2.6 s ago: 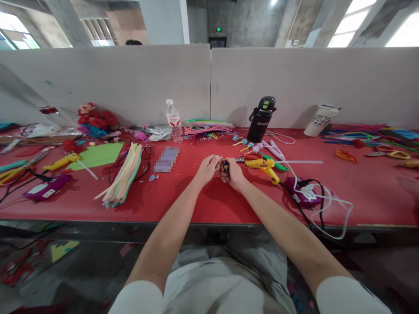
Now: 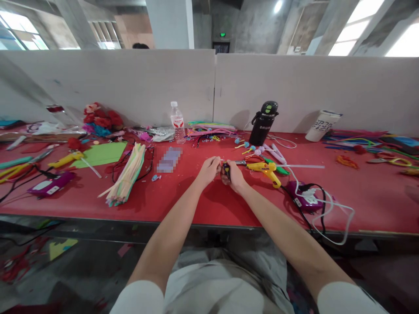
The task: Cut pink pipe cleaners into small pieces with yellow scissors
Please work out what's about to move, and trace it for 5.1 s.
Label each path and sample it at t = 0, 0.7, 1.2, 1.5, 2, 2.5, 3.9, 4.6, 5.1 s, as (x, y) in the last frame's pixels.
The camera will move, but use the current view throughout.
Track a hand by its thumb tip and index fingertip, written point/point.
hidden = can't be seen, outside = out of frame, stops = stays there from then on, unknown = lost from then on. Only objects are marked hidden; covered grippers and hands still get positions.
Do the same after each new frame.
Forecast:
small pink pipe cleaner piece: (221, 160) (222, 160) (222, 161) (222, 160) (222, 161) (177, 177) hidden hidden hidden
left hand: (220, 158)/(219, 166) (220, 158)/(219, 166) (221, 158)/(220, 166) (221, 158)/(220, 167) (221, 158)/(220, 166) (177, 178)/(176, 181) (161, 172)/(159, 172) (214, 149)/(214, 151) (219, 155)/(218, 162)

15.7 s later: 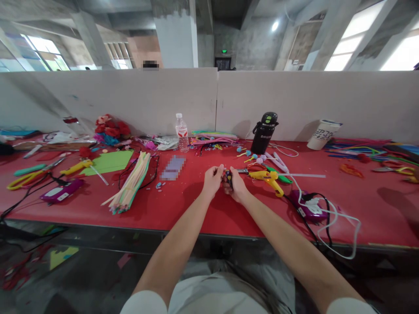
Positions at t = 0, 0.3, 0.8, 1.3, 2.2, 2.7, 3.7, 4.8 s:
small pink pipe cleaner piece: (225, 167) (222, 167) (225, 168) (225, 169) (225, 168) (224, 168) (220, 166) (155, 193)
left hand: (223, 166)/(223, 174) (221, 164)/(221, 174) (225, 166)/(221, 176) (225, 166)/(222, 176) (224, 166)/(222, 175) (223, 166)/(222, 175) (220, 165)/(219, 173) (154, 192)/(152, 198)

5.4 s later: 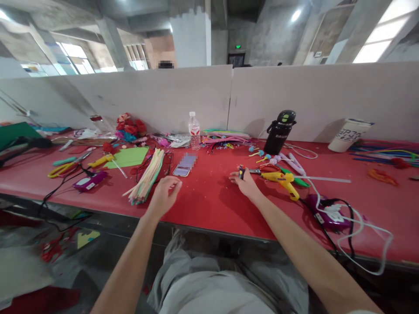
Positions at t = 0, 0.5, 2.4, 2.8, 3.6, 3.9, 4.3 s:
black and green lighter: (242, 173) (235, 172) (184, 186) stops
bunch of green pipe cleaners: (216, 133) (216, 133) (216, 133) (216, 133) (216, 133) (215, 127) (214, 120)
left hand: (181, 183)/(181, 186) (190, 195)/(190, 184) unknown
right hand: (233, 176)/(238, 170) (226, 176)/(232, 175) (224, 152)/(199, 145) unknown

